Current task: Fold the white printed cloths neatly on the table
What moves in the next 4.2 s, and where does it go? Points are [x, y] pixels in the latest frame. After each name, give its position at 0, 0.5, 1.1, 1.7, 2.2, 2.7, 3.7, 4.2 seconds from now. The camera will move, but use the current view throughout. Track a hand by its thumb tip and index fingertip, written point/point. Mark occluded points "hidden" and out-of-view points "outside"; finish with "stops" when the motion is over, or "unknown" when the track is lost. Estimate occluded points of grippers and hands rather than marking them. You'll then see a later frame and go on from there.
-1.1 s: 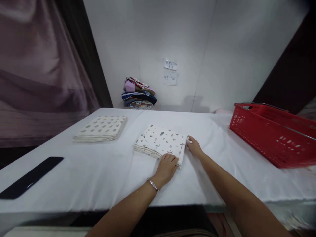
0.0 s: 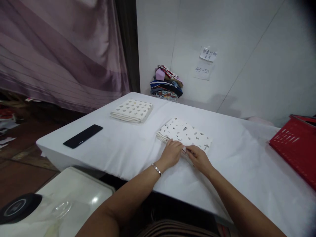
left hand: [181, 151]/[185, 149] [170, 142]/[173, 141] [174, 143]/[175, 144] [174, 143]/[175, 145] [173, 142]/[176, 144] [172, 142]/[176, 143] [171, 144]/[174, 142] [160, 137]/[163, 136]
right hand: [188, 152]/[184, 149] [186, 152]/[183, 151] [186, 147]/[183, 150] [184, 147]/[181, 150] [184, 147]/[181, 148] [179, 148]/[180, 149] [177, 149]/[176, 148] [178, 149]/[175, 149]

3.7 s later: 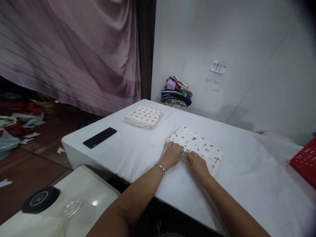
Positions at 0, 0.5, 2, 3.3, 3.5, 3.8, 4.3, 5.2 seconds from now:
left hand: [180, 152]/[184, 151] [170, 145]/[173, 144] [173, 144]/[174, 144] [173, 145]/[173, 147] [173, 144]/[174, 146] [173, 138]/[172, 144] [171, 138]/[169, 139] [171, 143]/[173, 144]
right hand: [187, 158]/[186, 157] [188, 158]/[185, 158] [183, 150]/[182, 152] [179, 150]/[179, 150] [178, 148]/[179, 150] stops

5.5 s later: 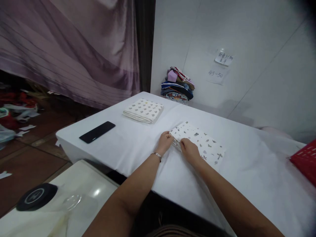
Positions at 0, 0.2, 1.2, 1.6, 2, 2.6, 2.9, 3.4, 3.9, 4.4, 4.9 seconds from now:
left hand: [172, 138]/[173, 141] [172, 138]/[173, 141] [169, 136]/[169, 130] [177, 143]/[180, 141] [178, 141]/[180, 141] [190, 147]/[188, 141] [189, 147]/[189, 141] [187, 136]/[182, 129] [184, 137]/[180, 129] stops
right hand: [181, 143]/[180, 144] [180, 144]/[179, 145] [182, 149]/[178, 146] [187, 155]/[182, 148] [206, 173]/[200, 161] [205, 174]/[199, 162] [205, 146]/[206, 139] [206, 147]/[209, 142] [191, 134]/[194, 128] [183, 128]/[185, 123] [188, 144]/[189, 137]

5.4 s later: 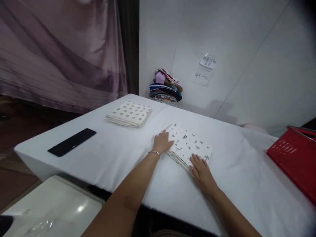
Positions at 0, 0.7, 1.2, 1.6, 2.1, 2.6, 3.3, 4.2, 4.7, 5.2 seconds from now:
folded white cloth with small mixed prints: [187, 145] [186, 146] [187, 146] [188, 147] [188, 147] [187, 147] [185, 145] [188, 148] [188, 148] [191, 151]
left hand: [173, 141]/[169, 133] [174, 158]/[179, 152] [173, 154]/[176, 151] [166, 145]/[165, 147] [165, 145]/[165, 146] [159, 142]/[159, 137] [159, 140]/[159, 137] [162, 147]/[162, 144] [164, 149]/[163, 149] [165, 147]/[163, 150]
right hand: [190, 168]/[190, 158] [191, 167]/[190, 158] [188, 170]/[184, 159] [188, 171]/[183, 160] [178, 165]/[176, 152] [176, 166]/[176, 152] [187, 167]/[188, 153] [208, 155]/[214, 146] [203, 159]/[202, 154] [182, 164]/[178, 156]

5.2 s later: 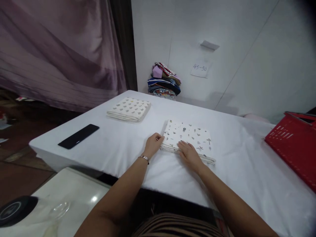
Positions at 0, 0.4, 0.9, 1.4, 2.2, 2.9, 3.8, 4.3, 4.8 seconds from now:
left hand: [163, 137]/[162, 140] [165, 145]/[168, 143] [164, 146]/[167, 144] [163, 144]/[167, 144] [163, 145]/[168, 142] [165, 146]/[169, 144] [166, 144]/[169, 143] [164, 147]/[168, 146] [166, 148]/[168, 144]
right hand: [179, 151]/[176, 145] [177, 148]/[173, 147] [177, 146]/[174, 147] [175, 148]/[173, 147] [176, 145]/[173, 147] [176, 144]/[174, 146] [174, 146]/[173, 146] [174, 148]/[171, 148] [174, 150]/[169, 146]

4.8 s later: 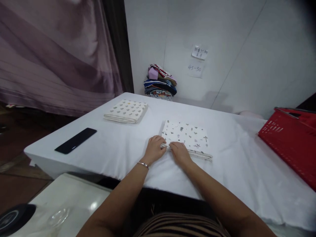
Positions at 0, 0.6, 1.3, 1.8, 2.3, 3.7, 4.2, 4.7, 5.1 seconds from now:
left hand: [165, 147]/[166, 144] [168, 143]/[168, 144] [171, 141]/[172, 140] [174, 140]/[172, 134] [178, 132]/[174, 125] [169, 129]/[167, 126] [166, 139]/[164, 134] [173, 146]/[174, 143] [181, 148]/[182, 146]
right hand: [172, 149]/[168, 146] [173, 152]/[168, 145] [184, 153]/[184, 143] [196, 143]/[196, 136] [198, 144]/[200, 138] [205, 149]/[207, 143] [211, 146]/[208, 142] [206, 150]/[203, 145] [195, 150]/[192, 147]

